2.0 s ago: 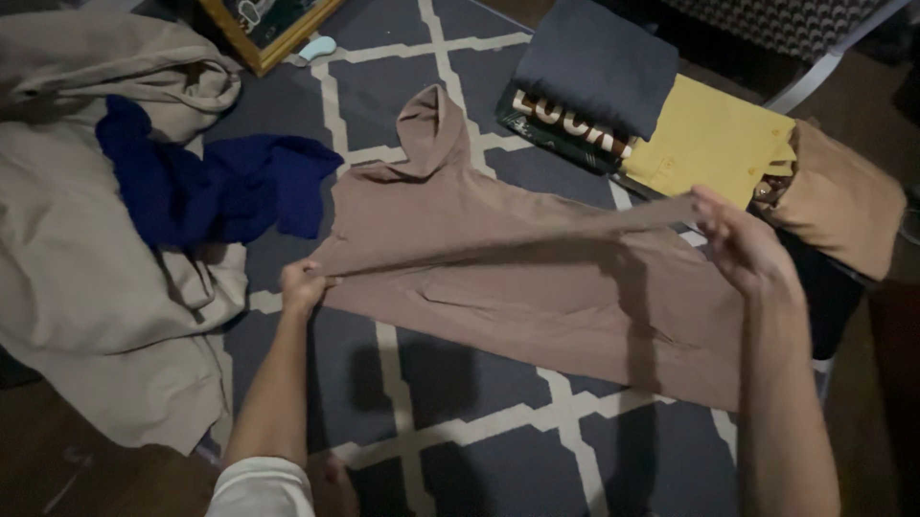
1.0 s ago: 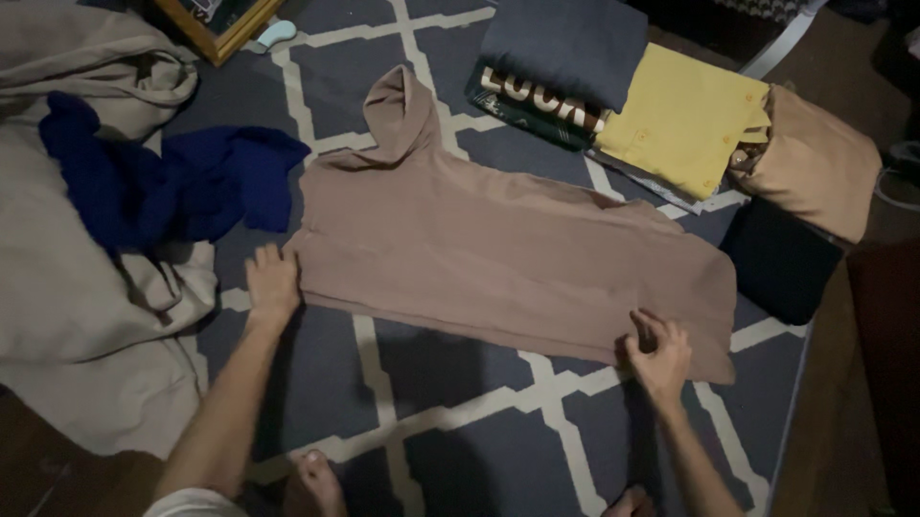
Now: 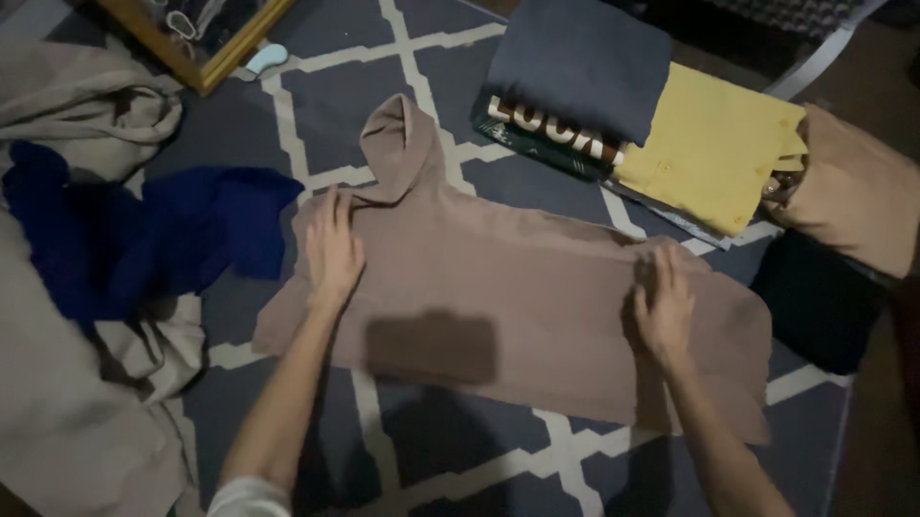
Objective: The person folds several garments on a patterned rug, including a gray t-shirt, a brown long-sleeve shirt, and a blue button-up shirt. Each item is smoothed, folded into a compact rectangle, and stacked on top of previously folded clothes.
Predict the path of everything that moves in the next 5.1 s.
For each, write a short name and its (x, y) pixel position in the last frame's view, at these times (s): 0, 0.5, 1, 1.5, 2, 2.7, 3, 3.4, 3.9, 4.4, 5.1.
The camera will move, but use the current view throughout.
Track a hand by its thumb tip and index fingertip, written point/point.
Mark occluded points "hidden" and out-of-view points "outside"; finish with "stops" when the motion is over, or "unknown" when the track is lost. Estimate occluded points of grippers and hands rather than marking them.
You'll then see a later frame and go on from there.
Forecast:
brown long-sleeve shirt: (517, 302) (514, 304) (523, 338) (518, 336) (519, 336) (518, 335) (526, 335) (514, 329) (507, 344) (508, 355) (527, 337)
left hand: (352, 240)/(342, 198) (337, 185)/(342, 179) (311, 258)/(311, 249) (342, 249)/(323, 259) (383, 231)/(344, 194) (392, 277)/(398, 291) (382, 261)/(383, 284) (372, 265)/(349, 259) (376, 338)/(389, 268) (357, 331)/(369, 272) (359, 265)/(350, 245)
right hand: (640, 287)/(663, 251) (642, 260)/(639, 252) (624, 351)/(618, 329) (629, 356)/(620, 335) (613, 351)/(618, 336) (452, 265)/(418, 266) (469, 250)/(446, 244) (643, 314)/(655, 301) (643, 371)/(641, 338) outside (683, 329)/(678, 332)

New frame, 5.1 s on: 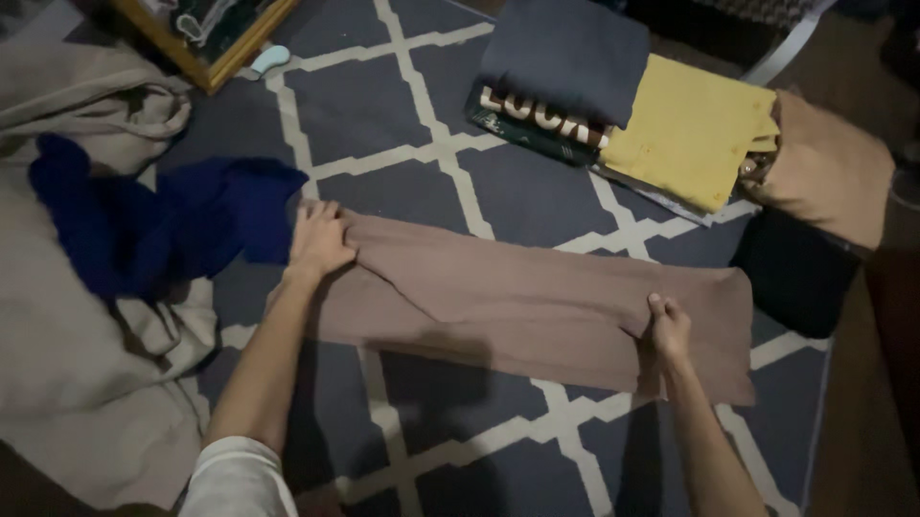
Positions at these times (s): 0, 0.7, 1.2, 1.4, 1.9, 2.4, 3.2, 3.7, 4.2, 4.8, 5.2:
brown long-sleeve shirt: (510, 309) (513, 310) (493, 314) (505, 315) (505, 312) (514, 312) (493, 306) (444, 303) stops
left hand: (349, 245)/(340, 227) (467, 281)/(474, 247) (561, 313)/(564, 288) (570, 317)/(577, 281) (634, 304)/(615, 297) (651, 356)/(668, 320) (587, 281)/(612, 294) (531, 301)/(525, 301) (544, 321)/(534, 310) (551, 372)/(530, 378) (551, 358)/(549, 357)
right hand: (652, 293)/(648, 298) (685, 304)/(683, 301) (673, 302)/(672, 321) (686, 318)/(684, 328) (723, 358)/(760, 377) (723, 348)/(748, 355) (654, 335)/(658, 313) (544, 336)/(542, 307) (549, 261)/(567, 256) (547, 254)/(556, 262) (559, 250)/(562, 257)

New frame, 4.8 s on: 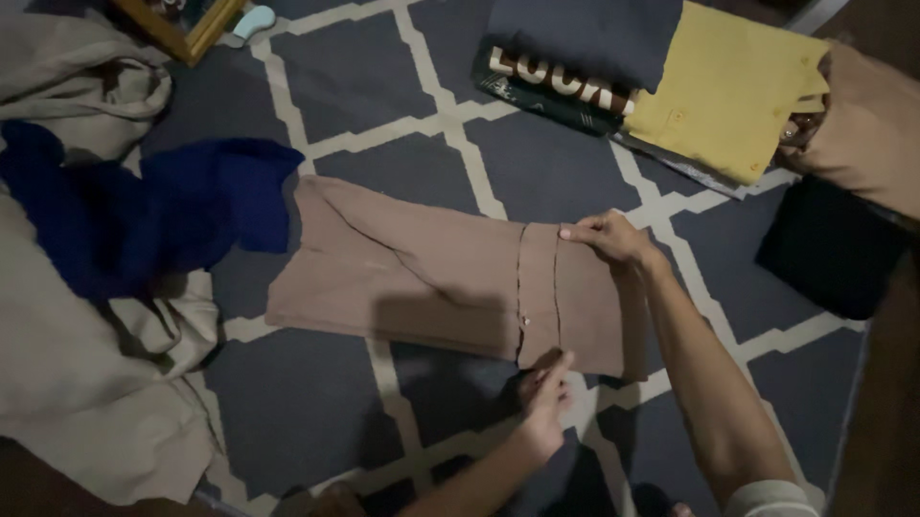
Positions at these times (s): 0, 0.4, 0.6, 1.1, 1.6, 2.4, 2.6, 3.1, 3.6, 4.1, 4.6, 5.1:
brown long-sleeve shirt: (457, 280) (459, 283) (465, 285) (463, 281) (451, 276) (438, 276) (408, 270) (398, 267) (400, 276) (392, 275) (484, 291) (591, 297)
left hand: (566, 361)/(544, 365) (566, 348)/(564, 345) (572, 354)/(569, 355) (548, 326)/(539, 320) (489, 320)/(461, 296) (464, 303)/(408, 276) (363, 286)/(299, 267) (325, 295)/(260, 285) (427, 262)/(404, 218) (470, 285)/(443, 239) (551, 295)/(521, 252) (519, 243)/(559, 264)
right hand: (565, 237)/(575, 245) (578, 233)/(582, 239) (580, 242)/(576, 240) (571, 221)/(561, 227) (510, 220)/(513, 220) (461, 192)/(469, 208) (371, 170)/(385, 188) (326, 188)/(343, 184) (483, 244)/(530, 227) (491, 282)/(503, 277) (591, 313)/(593, 297) (624, 329)/(657, 271)

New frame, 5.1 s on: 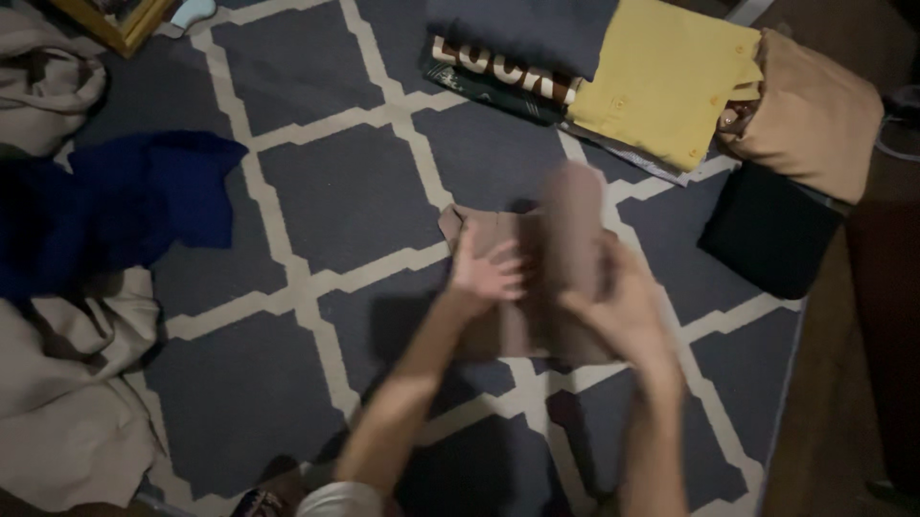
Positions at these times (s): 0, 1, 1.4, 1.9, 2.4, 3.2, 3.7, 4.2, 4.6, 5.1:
brown long-sleeve shirt: (539, 273) (475, 285) (479, 290) (478, 269) (478, 265) (559, 239) stops
left hand: (468, 223)/(513, 243) (495, 294)/(481, 247) (483, 285)/(451, 266) (422, 261)/(421, 236) (444, 240)/(413, 253) (516, 209)/(487, 225) stops
right hand: (566, 302)/(597, 242) (506, 277)/(545, 246) (510, 296)/(511, 261) (489, 315)/(477, 293) (522, 248)/(545, 250) (581, 243)/(620, 210) (646, 203)/(647, 194) (876, 355)/outside (585, 220)/(603, 207) (765, 257)/(761, 255)

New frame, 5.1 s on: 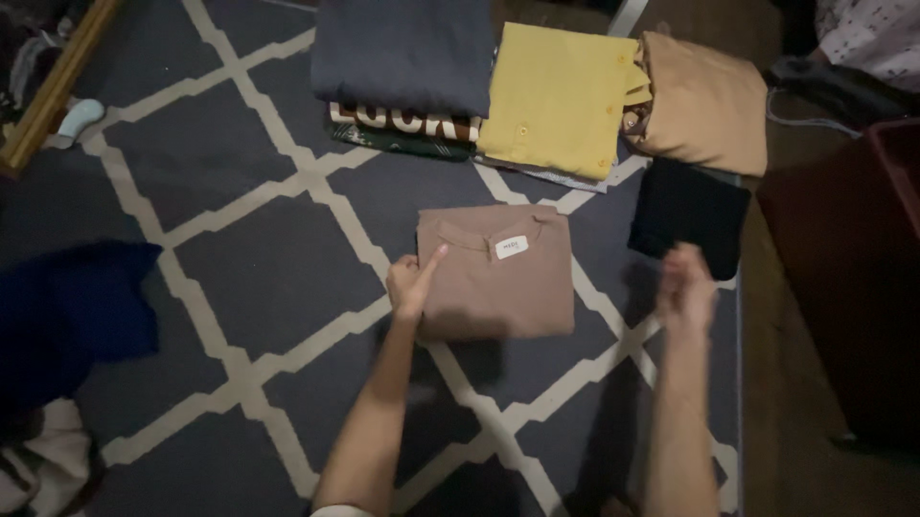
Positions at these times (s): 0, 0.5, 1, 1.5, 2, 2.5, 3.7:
brown long-sleeve shirt: (494, 273) (498, 270) (619, 126) (559, 95) (566, 86) (564, 76) (564, 76)
blue button-up shirt: (69, 316) (69, 316) (69, 316) (69, 316) (69, 316) (69, 316) (95, 299)
left hand: (445, 251)/(425, 273) (446, 271)/(441, 268) (545, 121)/(515, 97) (503, 80)/(485, 66) (588, 112)/(574, 57) (559, 119)/(555, 78) (313, 269)/(317, 291)
right hand: (678, 256)/(675, 255) (564, 277)/(569, 287) (675, 150)/(669, 140) (608, 95)/(625, 104) (607, 96)/(639, 95) (568, 109)/(586, 75) (350, 326)/(358, 289)

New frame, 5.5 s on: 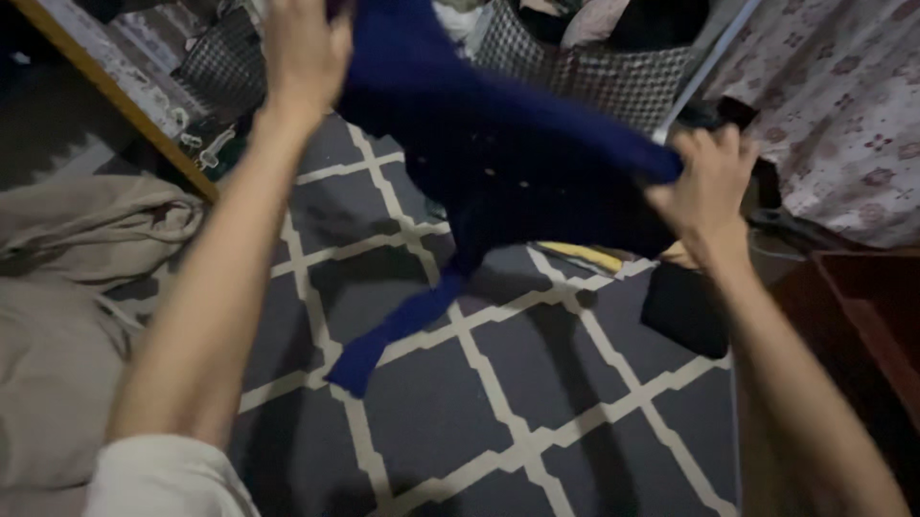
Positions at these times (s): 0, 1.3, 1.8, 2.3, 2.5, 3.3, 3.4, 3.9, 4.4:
blue button-up shirt: (496, 158) (462, 366) (461, 363) (484, 343) (487, 347) (481, 342) (476, 339) (463, 343) (471, 342)
right hand: (641, 181)/(670, 160) (567, 433)/(571, 421) (566, 453)/(564, 449) (576, 429)/(579, 429) (599, 416)/(602, 419) (598, 403)/(608, 399) (563, 379)/(570, 366) (498, 316)/(502, 303) (537, 389)/(541, 372)

